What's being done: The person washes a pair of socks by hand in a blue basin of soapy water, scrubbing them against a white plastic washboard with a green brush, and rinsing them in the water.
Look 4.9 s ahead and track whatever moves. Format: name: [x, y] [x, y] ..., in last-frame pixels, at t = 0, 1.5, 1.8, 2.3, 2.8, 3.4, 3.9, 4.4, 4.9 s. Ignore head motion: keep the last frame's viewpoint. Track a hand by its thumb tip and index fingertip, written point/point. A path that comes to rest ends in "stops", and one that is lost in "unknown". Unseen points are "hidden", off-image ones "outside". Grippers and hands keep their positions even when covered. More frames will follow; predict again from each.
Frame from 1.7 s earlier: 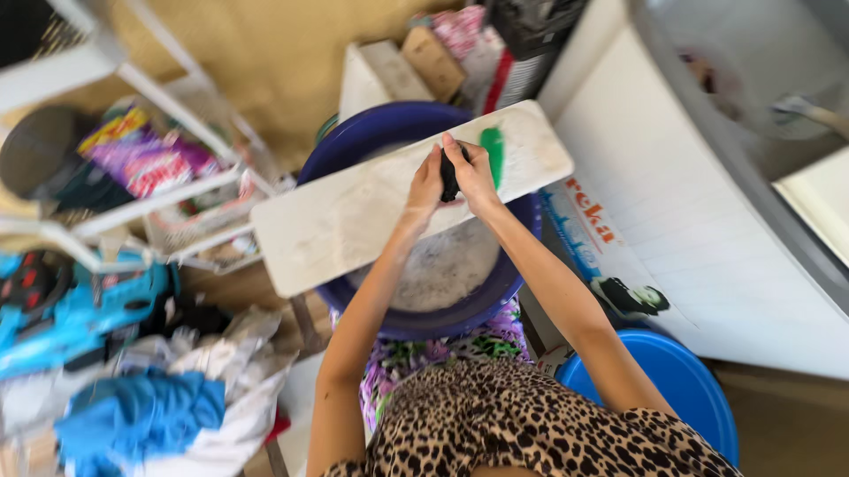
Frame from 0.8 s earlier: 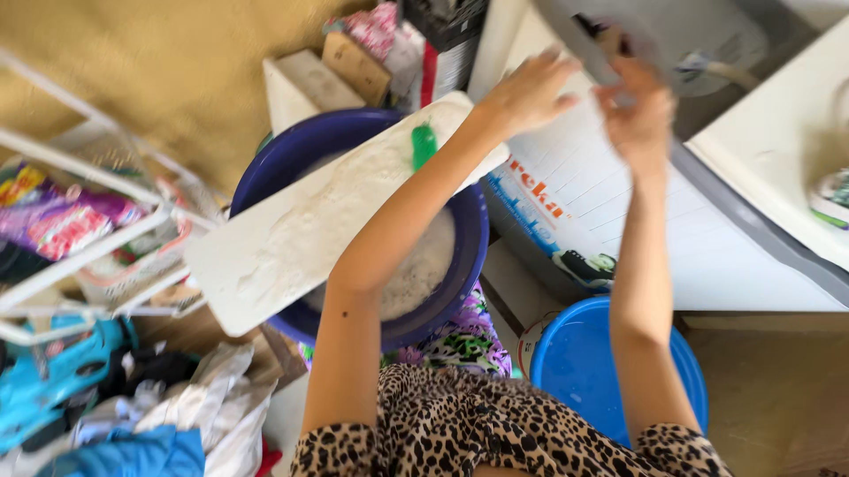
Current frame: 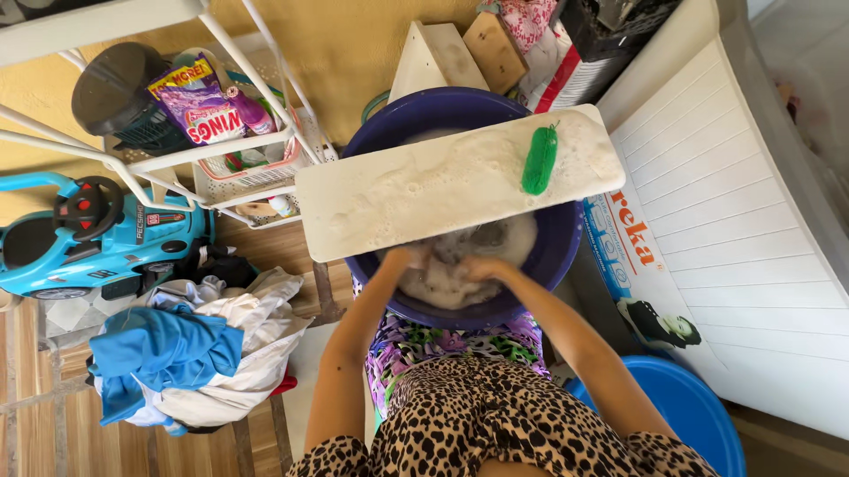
white sock: hidden [490, 188] [460, 161] [421, 165] [432, 187] [432, 198] [453, 267] hidden hidden
left hand: [432, 250]/[426, 239] [482, 200]/[478, 184] [457, 147]/[474, 137] [352, 149]/[354, 153] [388, 183]/[371, 177] [366, 174]/[374, 182] [434, 243]/[423, 233] [435, 272]/[428, 248] [474, 234]/[473, 227]
right hand: [459, 282]/[455, 272] [486, 177]/[484, 162] [471, 194]/[474, 142] [497, 170]/[495, 173] [474, 187]/[484, 186] [494, 178]/[499, 178] [463, 221]/[468, 214] [461, 241]/[459, 230] [505, 149]/[507, 148]

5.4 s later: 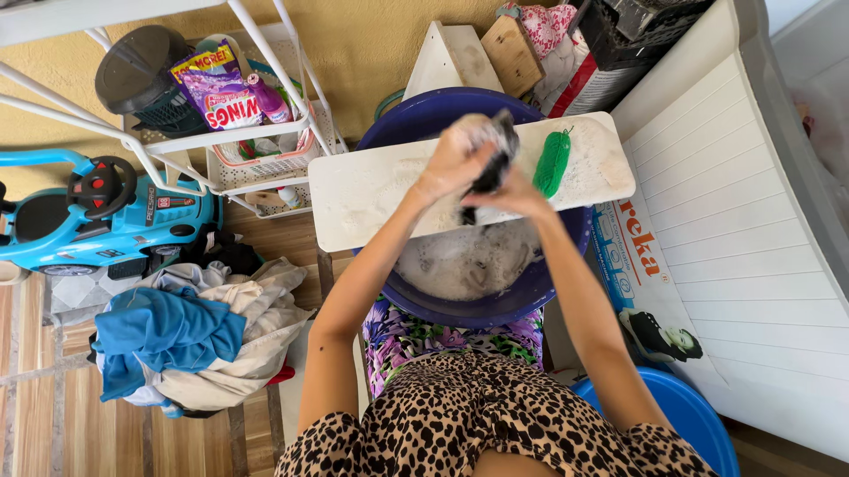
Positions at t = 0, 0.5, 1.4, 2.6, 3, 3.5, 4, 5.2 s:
black sock with yellow-green pattern: [492, 166] [434, 156] [464, 167] [451, 144] [428, 159] [437, 186] [447, 188] [454, 183]
green scrub brush: [552, 163] [552, 163] [552, 163] [552, 163] [552, 163] [552, 163] [534, 138] [515, 122]
left hand: [488, 146]/[490, 133] [371, 113]/[355, 107] [462, 124]/[461, 124] [422, 95]/[423, 89] [349, 107]/[344, 129] [365, 183]/[365, 173] [377, 177]/[358, 175] [374, 179]/[359, 179]
right hand: [470, 201]/[470, 174] [502, 173]/[502, 171] [489, 153]/[487, 138] [466, 179]/[465, 173] [486, 202]/[489, 194] [492, 196]/[500, 182] [534, 164]/[551, 129] [533, 164]/[542, 132]

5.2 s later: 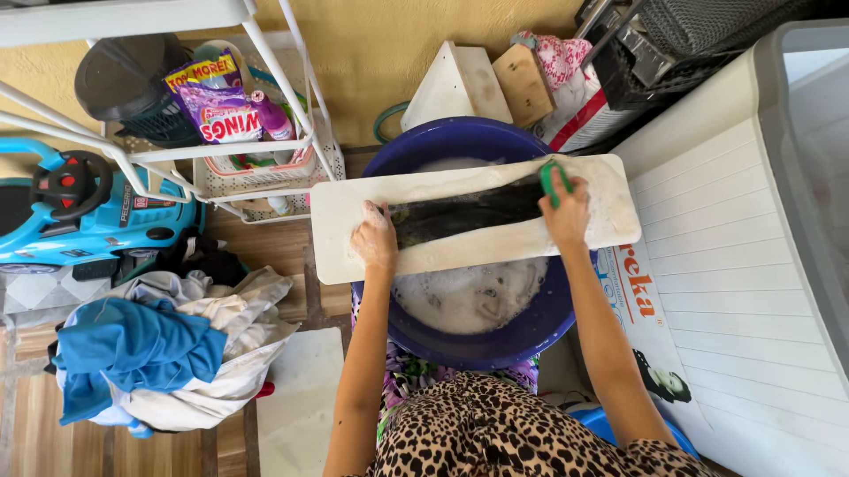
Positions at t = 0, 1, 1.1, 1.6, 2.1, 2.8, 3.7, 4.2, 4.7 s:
black sock with yellow-green pattern: [464, 213] [483, 201] [478, 202] [471, 197] [465, 179] [476, 212] [438, 205] stops
green scrub brush: [553, 182] [434, 191] [404, 207] [579, 168] [588, 224] [411, 206] [496, 179] [532, 177] [532, 174]
left hand: [382, 205]/[366, 204] [388, 200]/[378, 195] [392, 214]/[379, 196] [392, 194]/[389, 193] [365, 231]/[376, 215] [411, 223]/[394, 190] [369, 221]/[355, 196] [366, 230]/[346, 196] [363, 230]/[348, 194]
right hand: [544, 199]/[556, 169] [429, 211]/[445, 185] [417, 228]/[417, 200] [551, 180]/[554, 148] [543, 198]/[544, 190] [414, 221]/[415, 183] [482, 189]/[489, 167] [517, 186]/[526, 164] [516, 190]/[528, 165]

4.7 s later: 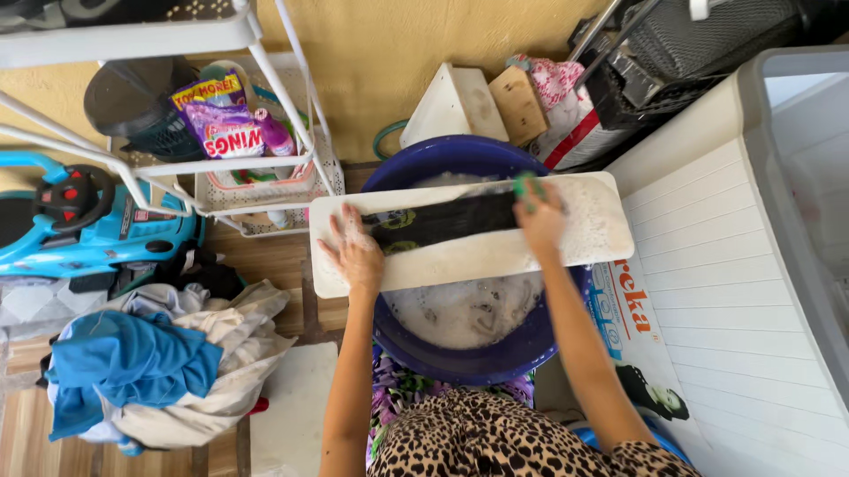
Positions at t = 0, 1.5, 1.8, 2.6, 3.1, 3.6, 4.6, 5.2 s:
black sock with yellow-green pattern: [444, 220] [449, 225] [450, 220] [505, 214] [502, 223] [489, 242] [488, 240] [479, 273]
green scrub brush: [528, 191] [469, 185] [543, 181] [604, 201] stops
left hand: [365, 245]/[351, 210] [373, 242]/[358, 208] [368, 243]/[353, 208] [450, 227]/[447, 220] [463, 230]/[469, 231] [478, 227]/[486, 241] [478, 233]/[479, 243] [477, 212]/[482, 222]
right hand: [514, 206]/[525, 182] [466, 206]/[466, 190] [525, 197]/[533, 175] [453, 231]/[453, 224] [495, 240]/[485, 232] [498, 244]/[497, 231] [508, 226]/[494, 223] [506, 255]/[478, 246]

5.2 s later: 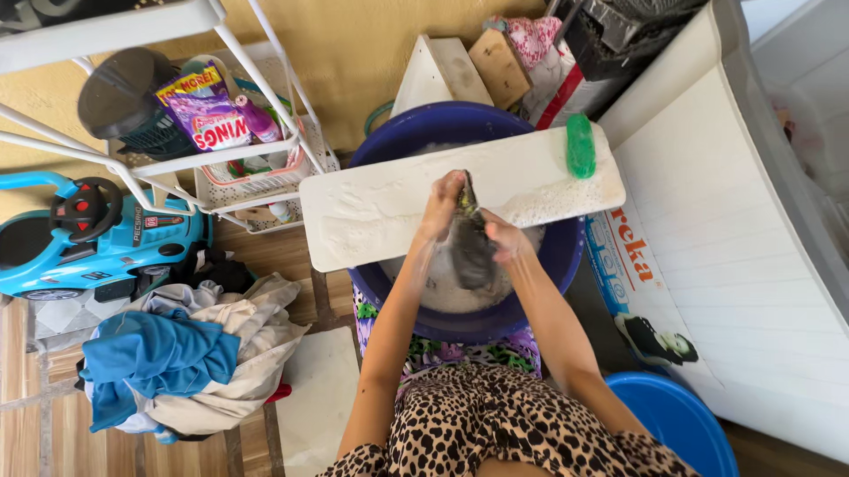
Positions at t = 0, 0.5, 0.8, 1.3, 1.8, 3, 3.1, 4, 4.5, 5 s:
black sock with yellow-green pattern: [470, 238] [490, 200] [492, 205] [483, 210] [514, 211] [512, 215] [520, 207] [441, 162] [435, 203] [433, 199]
left hand: [464, 179]/[469, 189] [468, 203]/[467, 195] [473, 208]/[470, 209] [452, 199]/[459, 203] [485, 219]/[477, 223] [472, 216]/[457, 168] [505, 199]/[494, 152] [401, 144]/[390, 132] [481, 200]/[475, 201] [465, 208]/[461, 212]
right hand: [494, 217]/[467, 212] [487, 203]/[484, 191] [498, 195]/[496, 192] [495, 204]/[495, 202] [531, 202]/[513, 195] [511, 186]/[514, 187] [498, 178]/[501, 176] [501, 187]/[505, 194] [496, 218]/[503, 210] [478, 218]/[476, 208]

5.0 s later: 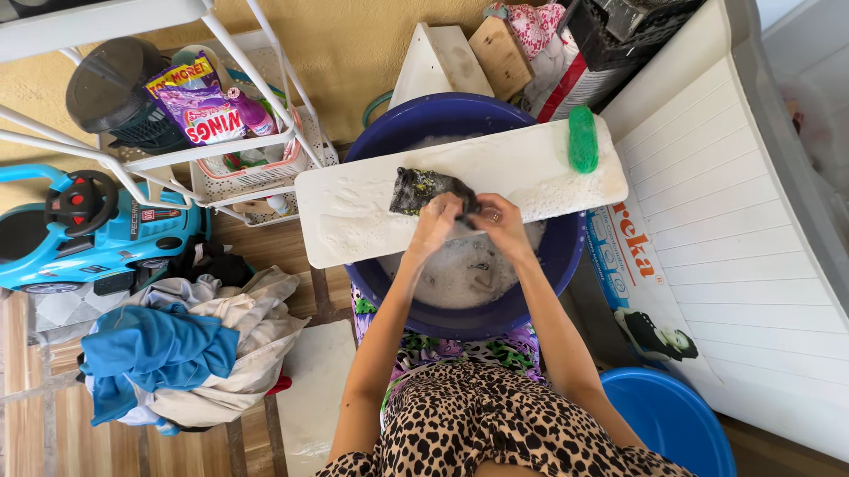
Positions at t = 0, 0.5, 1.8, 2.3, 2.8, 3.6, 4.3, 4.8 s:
black sock with yellow-green pattern: [430, 193] [430, 197] [456, 205] [449, 207] [478, 189] [481, 181] [506, 189] [461, 184]
left hand: [463, 202]/[459, 206] [458, 203]/[451, 194] [440, 182]/[437, 175] [445, 176]/[450, 169] [451, 186]/[451, 178] [451, 190]/[466, 197] [455, 208]/[459, 189] [492, 153]/[499, 146]
right hand: [477, 212]/[475, 202] [474, 220]/[475, 206] [481, 203]/[479, 199] [462, 213]/[461, 202] [507, 188]/[498, 195] [509, 167]/[516, 162] [473, 207]/[481, 201] [517, 147]/[522, 127]

